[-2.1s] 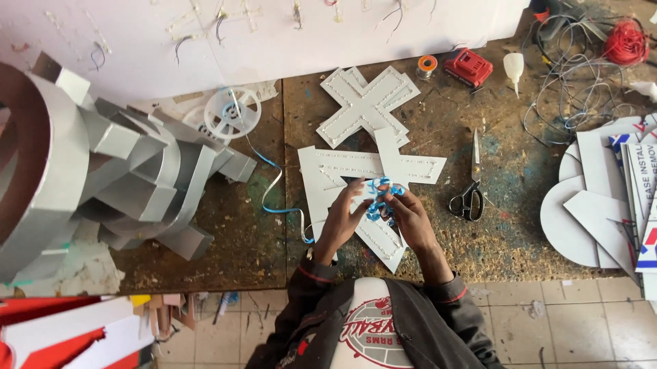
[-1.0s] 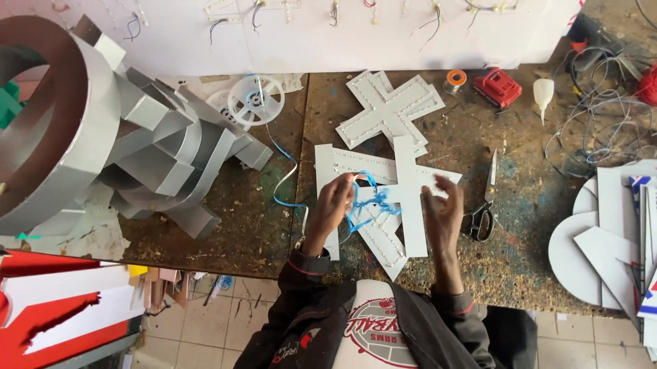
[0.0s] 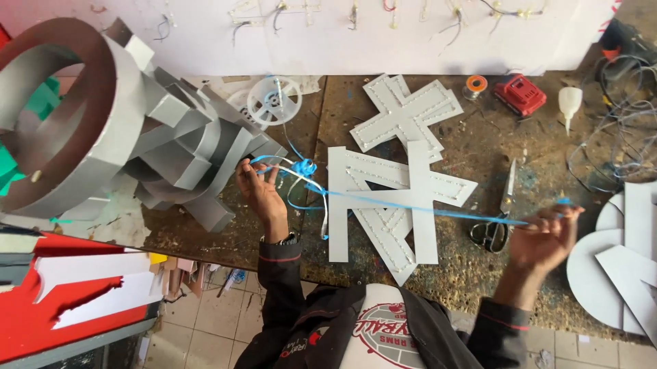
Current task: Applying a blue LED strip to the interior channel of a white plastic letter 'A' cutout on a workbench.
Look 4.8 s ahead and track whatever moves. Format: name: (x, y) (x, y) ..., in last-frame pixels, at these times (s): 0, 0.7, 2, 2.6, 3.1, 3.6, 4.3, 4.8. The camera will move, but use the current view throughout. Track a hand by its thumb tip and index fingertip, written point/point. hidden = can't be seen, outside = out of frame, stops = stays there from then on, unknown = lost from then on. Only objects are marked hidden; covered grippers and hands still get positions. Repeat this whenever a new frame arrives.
LED strip: (328, 192) (349, 172) (357, 211) (387, 201) (364, 210) (353, 216) (367, 214) (361, 198)
tangled blue backing tape: (305, 169) (352, 176) (356, 229) (329, 224) (335, 216) (312, 214) (358, 220) (333, 203)
left hand: (246, 169)/(248, 162) (336, 138)/(345, 134) (323, 143)/(310, 151) (261, 177)/(265, 164) (178, 201)/(159, 194) (149, 236)/(119, 220) (344, 219)/(334, 185) (285, 180)/(290, 179)
right hand: (570, 214)/(581, 212) (373, 198)/(383, 186) (454, 265)/(431, 270) (650, 234)/(623, 242) (617, 219)/(610, 212) (596, 143)/(615, 147) (413, 194)/(402, 206) (441, 185)/(426, 199)

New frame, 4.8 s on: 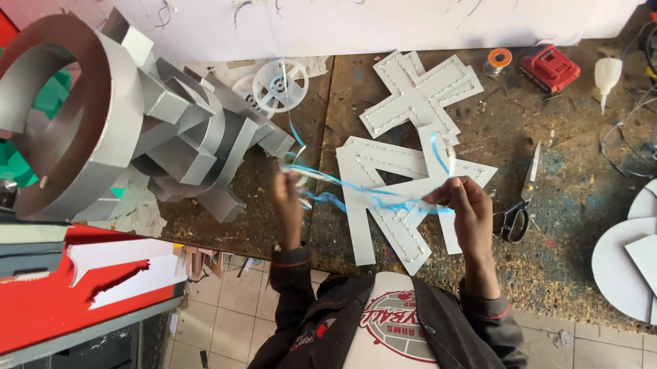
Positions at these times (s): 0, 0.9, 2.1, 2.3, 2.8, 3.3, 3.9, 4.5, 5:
LED strip: (370, 192) (402, 204) (409, 214) (411, 216) (406, 199) (398, 209) (435, 220) (412, 217) (401, 222)
tangled blue backing tape: (339, 200) (239, 227) (247, 227) stops
left hand: (291, 172)/(296, 171) (243, 238)/(227, 211) (395, 216)/(406, 218) (399, 213)/(405, 227) (375, 204)/(392, 207) (395, 212)/(405, 221) (381, 212)/(385, 211) (412, 215)/(412, 212) (396, 213)/(397, 216)
right hand: (455, 178)/(438, 193) (488, 238)/(473, 239) (427, 219)/(417, 214) (425, 212)/(421, 212) (446, 195)/(433, 202) (400, 203)/(397, 201) (514, 199)/(504, 199) (416, 223)/(414, 226) (407, 227)/(405, 220)

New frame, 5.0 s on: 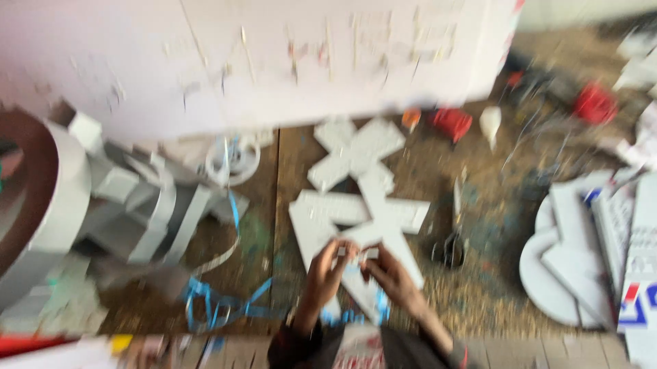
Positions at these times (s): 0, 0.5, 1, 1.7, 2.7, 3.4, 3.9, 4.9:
LED strip: (357, 258) (323, 257) (299, 271) (257, 296) (277, 286) (291, 237) (323, 248) (360, 247)
left hand: (351, 251)/(353, 253) (291, 238)/(290, 235) unknown
right hand: (364, 263)/(361, 256) (350, 266)/(352, 272) (348, 206)/(346, 200) (315, 151)/(337, 127) (308, 138)/(328, 115) (297, 237)/(292, 234) (326, 245)/(325, 240) (526, 195)/(518, 193)

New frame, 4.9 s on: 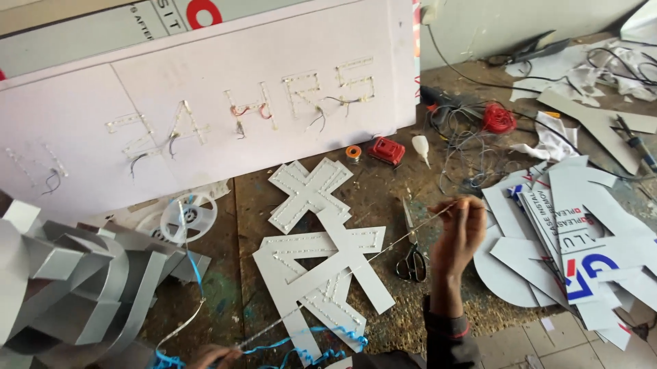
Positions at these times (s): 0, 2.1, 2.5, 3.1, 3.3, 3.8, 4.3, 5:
LED strip: (334, 282) (258, 365) (265, 358) (275, 349) (280, 332) (293, 318) (302, 311) (309, 310)
white letter H cutout: (321, 273) (315, 274) (318, 282) (329, 243) (338, 242) (330, 271) stops
left hand: (234, 360)/(240, 345) (238, 354)/(238, 359) (255, 365)/(259, 350) (273, 355)/(272, 355) (276, 341)/(280, 339) (291, 325)/(294, 325) (298, 320)/(300, 320) (308, 314)/(306, 321)
right hand: (460, 202)/(453, 201) (326, 280)/(321, 257) (322, 290)/(313, 264) (331, 258)/(342, 237) (331, 252)/(348, 237) (325, 278)/(327, 276) (463, 274)/(440, 280) (327, 320)/(311, 308)

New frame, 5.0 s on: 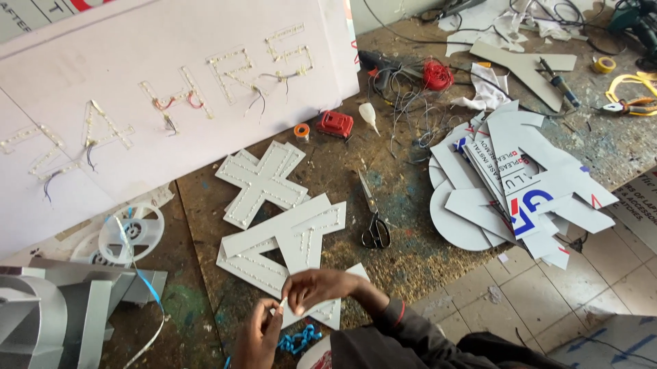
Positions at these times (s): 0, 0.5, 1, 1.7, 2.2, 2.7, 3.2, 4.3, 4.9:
LED strip: (281, 304) (288, 299) (292, 279) (273, 279) (263, 298) (267, 277) (290, 286) hidden outside
white letter H cutout: (295, 261) (295, 261) (295, 261) (295, 261) (295, 261) (295, 261) (295, 261) (292, 265) (312, 259)
tangled blue backing tape: (300, 339) (300, 339) (300, 339) (300, 339) outside (210, 346) stops
left hand: (282, 308)/(281, 315) (289, 305)/(288, 298) (264, 314)/(267, 310) (196, 342)/(193, 343) outside (175, 332)/(178, 327) (281, 290)/(286, 272) outside/(90, 350) outside
right hand: (300, 311)/(283, 302) (294, 293)/(296, 291) (319, 247)/(323, 246) (352, 213)/(357, 219) (356, 214)/(356, 219) (344, 234)/(344, 234) (299, 284)/(302, 288) (299, 324)/(278, 297) (328, 311)/(308, 305)

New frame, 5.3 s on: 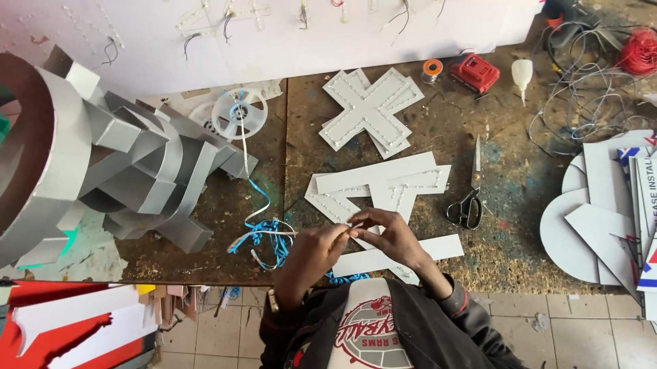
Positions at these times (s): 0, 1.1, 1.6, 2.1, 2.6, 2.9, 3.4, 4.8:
LED strip: (344, 230) (396, 220) (383, 176) stops
left hand: (346, 236)/(346, 234) (324, 242)/(329, 237) (335, 184)/(336, 186) (347, 182)/(342, 186) stops
right hand: (352, 235)/(348, 223) (471, 196)/(470, 200) (440, 167)/(439, 166) (431, 164)/(434, 165) (427, 166)/(431, 156) (433, 163)/(432, 164) stops

